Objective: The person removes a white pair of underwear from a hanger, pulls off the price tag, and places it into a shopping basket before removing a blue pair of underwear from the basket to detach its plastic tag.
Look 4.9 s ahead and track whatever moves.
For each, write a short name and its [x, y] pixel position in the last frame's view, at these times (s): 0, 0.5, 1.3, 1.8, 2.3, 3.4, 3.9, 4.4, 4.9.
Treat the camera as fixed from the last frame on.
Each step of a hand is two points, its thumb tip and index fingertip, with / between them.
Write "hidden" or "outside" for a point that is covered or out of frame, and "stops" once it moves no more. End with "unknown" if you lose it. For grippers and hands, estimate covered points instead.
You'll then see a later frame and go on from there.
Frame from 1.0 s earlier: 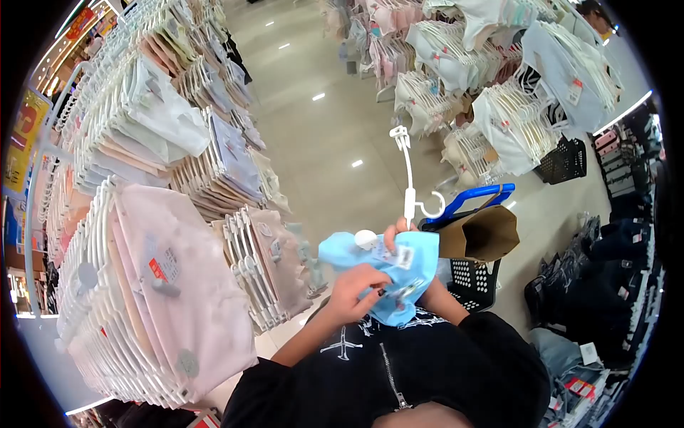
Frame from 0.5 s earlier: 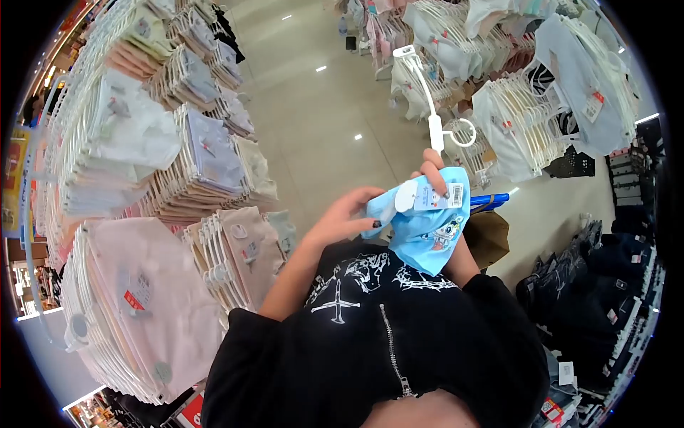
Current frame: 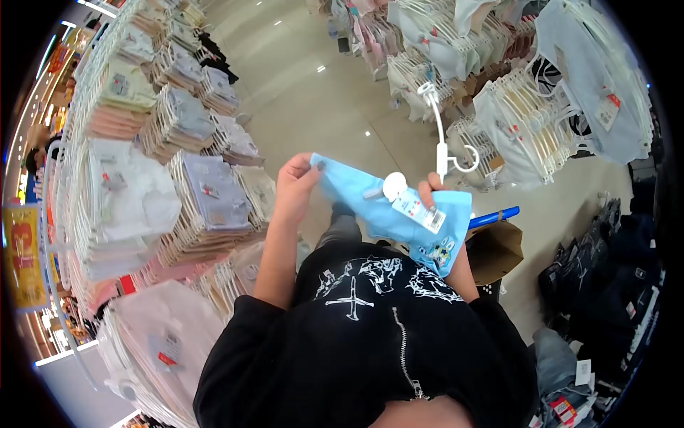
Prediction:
light blue underwear: [398, 214] [281, 102] [236, 32] outside outside outside outside outside outside
white plastic clip hanger: [442, 157] [322, 97] [268, 31] outside outside outside outside outside outside
left hand: [321, 169]/[322, 160] [249, 64]/[249, 60] [221, 19]/[219, 15] outside outside outside outside outside outside
right hand: [442, 182]/[440, 196] [333, 100]/[342, 124] [277, 24]/[277, 27] outside outside outside outside outside outside

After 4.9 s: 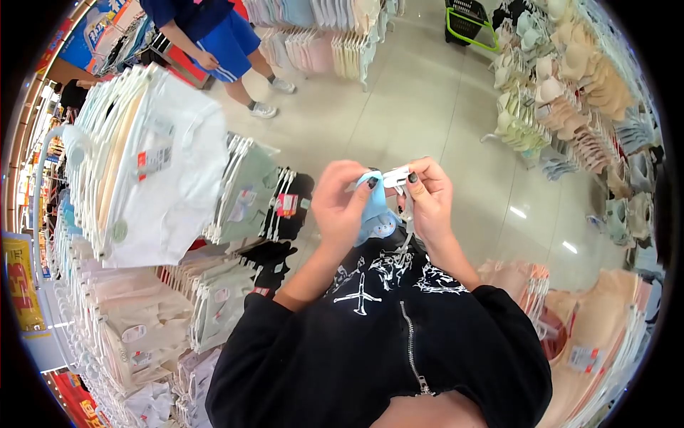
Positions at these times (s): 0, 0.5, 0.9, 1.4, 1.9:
light blue underwear: [375, 210] [423, 106] [342, 69] [251, 44] [217, 32]
white plastic clip hanger: [406, 203] [444, 102] [353, 55] [260, 34] [218, 28]
left hand: [370, 182]/[369, 175] [410, 94]/[407, 88] [331, 62]/[329, 59] [245, 45]/[243, 44] [210, 34]/[209, 34]
right hand: [413, 173]/[406, 174] [437, 81]/[433, 86] [348, 43]/[348, 49] [259, 29]/[256, 32] [217, 26]/[215, 29]

